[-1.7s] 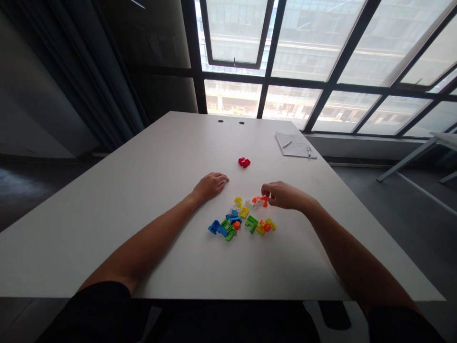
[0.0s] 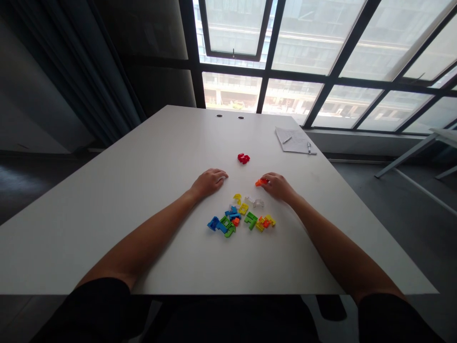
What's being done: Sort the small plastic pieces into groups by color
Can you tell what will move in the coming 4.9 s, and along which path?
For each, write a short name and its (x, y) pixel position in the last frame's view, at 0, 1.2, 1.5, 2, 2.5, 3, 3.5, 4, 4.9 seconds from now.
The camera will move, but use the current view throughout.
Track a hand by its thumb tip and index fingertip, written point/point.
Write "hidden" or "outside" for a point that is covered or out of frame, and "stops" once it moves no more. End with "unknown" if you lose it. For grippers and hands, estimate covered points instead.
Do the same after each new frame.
orange plastic piece: (261, 182) (264, 157) (264, 157) (264, 157) (264, 157) (264, 157) (264, 157) (264, 157) hidden
orange plastic piece: (236, 222) (236, 222) (236, 222) (240, 219) (265, 169) (265, 160) (265, 160) (265, 160) hidden
orange plastic piece: (266, 223) (266, 223) (266, 223) (266, 223) (266, 223) (266, 223) (266, 223) (264, 214) (265, 161)
right hand: (262, 184)/(260, 182) (268, 169)/(269, 161) (252, 190)/(248, 186) (243, 217)/(240, 216) (267, 171)/(267, 171) (268, 163)/(270, 166) (269, 211)/(262, 206) (266, 218)/(258, 201) (263, 163)/(271, 155)

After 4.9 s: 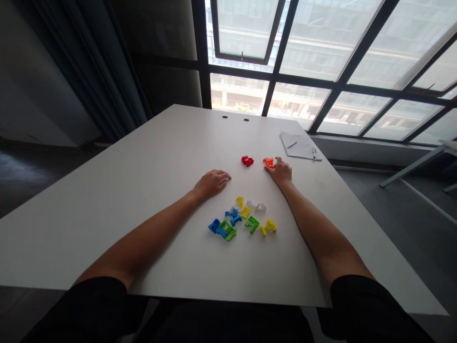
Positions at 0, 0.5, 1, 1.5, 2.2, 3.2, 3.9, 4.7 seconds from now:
blue plastic piece: (233, 215) (233, 215) (233, 215) (233, 215) (239, 216) (285, 171) (288, 163) (288, 162)
right hand: (266, 166)/(275, 159) (277, 190)/(276, 185) (269, 221)/(264, 211) (267, 193)/(265, 193) (241, 221)/(234, 215) (284, 172)/(283, 169) (285, 165)/(290, 159) (287, 169)/(288, 165)

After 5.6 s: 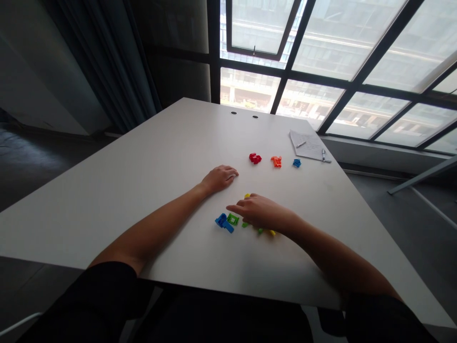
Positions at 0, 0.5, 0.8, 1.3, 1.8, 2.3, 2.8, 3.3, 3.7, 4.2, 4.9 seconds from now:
pair of blue plastic pieces: (224, 223) (224, 223) (223, 223) (230, 223) (260, 178) (303, 168) (302, 168) (301, 168) (303, 167) stops
right hand: (243, 215)/(228, 211) (239, 223)/(237, 216) (231, 232)/(215, 225) (233, 231)/(226, 225) (261, 186)/(255, 178) (298, 172)/(306, 163) (299, 173)/(306, 162) (297, 174)/(298, 168) (294, 175)/(294, 170) (266, 195)/(260, 190) (273, 202)/(263, 189)

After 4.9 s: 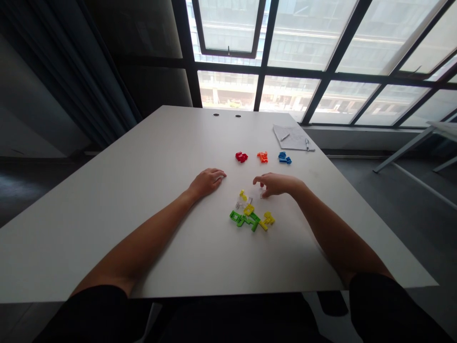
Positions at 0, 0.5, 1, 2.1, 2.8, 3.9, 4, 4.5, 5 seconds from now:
white plastic pieces: (256, 193) (250, 201) (257, 197) (289, 174) stops
yellow plastic piece: (269, 218) (269, 218) (269, 218) (269, 218) (269, 218) (268, 203) (269, 201) (261, 197) (252, 193)
yellow plastic piece: (264, 225) (264, 225) (264, 225) (264, 225) (264, 225) (264, 225) (264, 225) (266, 208) (249, 195)
right hand: (263, 199)/(252, 187) (256, 206)/(235, 205) (263, 197)/(251, 199) (286, 178)/(284, 175) (289, 172)/(291, 169) (267, 209)/(262, 201) (268, 208)/(261, 200) (269, 212)/(259, 201) (250, 202)/(242, 188)

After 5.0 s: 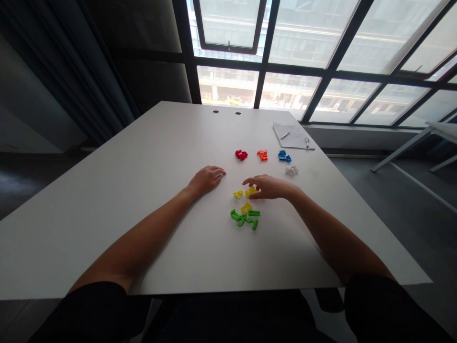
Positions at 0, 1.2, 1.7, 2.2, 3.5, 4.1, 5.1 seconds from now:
yellow plastic piece: (252, 191) (244, 190) (270, 173) (272, 170) stops
yellow plastic piece: (248, 193) (244, 195) (268, 175) (270, 170) hidden hidden hidden
yellow plastic piece: (246, 208) (244, 197) (268, 176) (269, 171) hidden hidden hidden
yellow plastic piece: (239, 194) (240, 193) (266, 174) (266, 168) hidden hidden hidden
green plastic piece: (254, 213) (254, 213) (254, 213) (254, 213) (251, 173) stops
right hand: (249, 200)/(241, 186) (246, 201)/(233, 194) (267, 179)/(260, 172) (269, 175)/(270, 154) (249, 175)/(252, 171) (234, 211)/(229, 212) (251, 192)/(253, 192)

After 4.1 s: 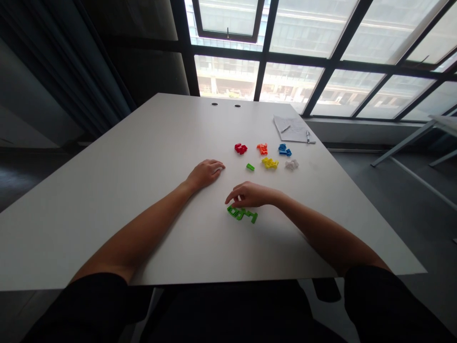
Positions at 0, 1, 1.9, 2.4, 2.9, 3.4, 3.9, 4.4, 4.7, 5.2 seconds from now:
green plastic piece: (241, 214) (241, 214) (231, 169) (233, 166) (234, 166) (234, 166) (234, 166) (235, 166) (238, 165) (239, 164)
green plastic piece: (253, 217) (253, 217) (250, 214) (250, 209) (249, 171) (243, 169) stops
left hand: (220, 171)/(226, 169) (225, 177)/(230, 176) (232, 176)/(230, 165) (234, 171)/(232, 162) (232, 172)/(230, 159) (228, 179)/(229, 178) (230, 180)/(227, 181) (234, 181)/(234, 170) (238, 180)/(238, 167) (230, 180)/(231, 167)
right hand: (233, 205)/(228, 205) (250, 185)/(252, 185) (253, 226)/(257, 210) (254, 217)/(256, 211) (248, 176)/(249, 171) (247, 170)/(248, 164) (256, 168)/(258, 175) (252, 171)/(251, 164) (251, 176)/(248, 160) (252, 175)/(246, 163)

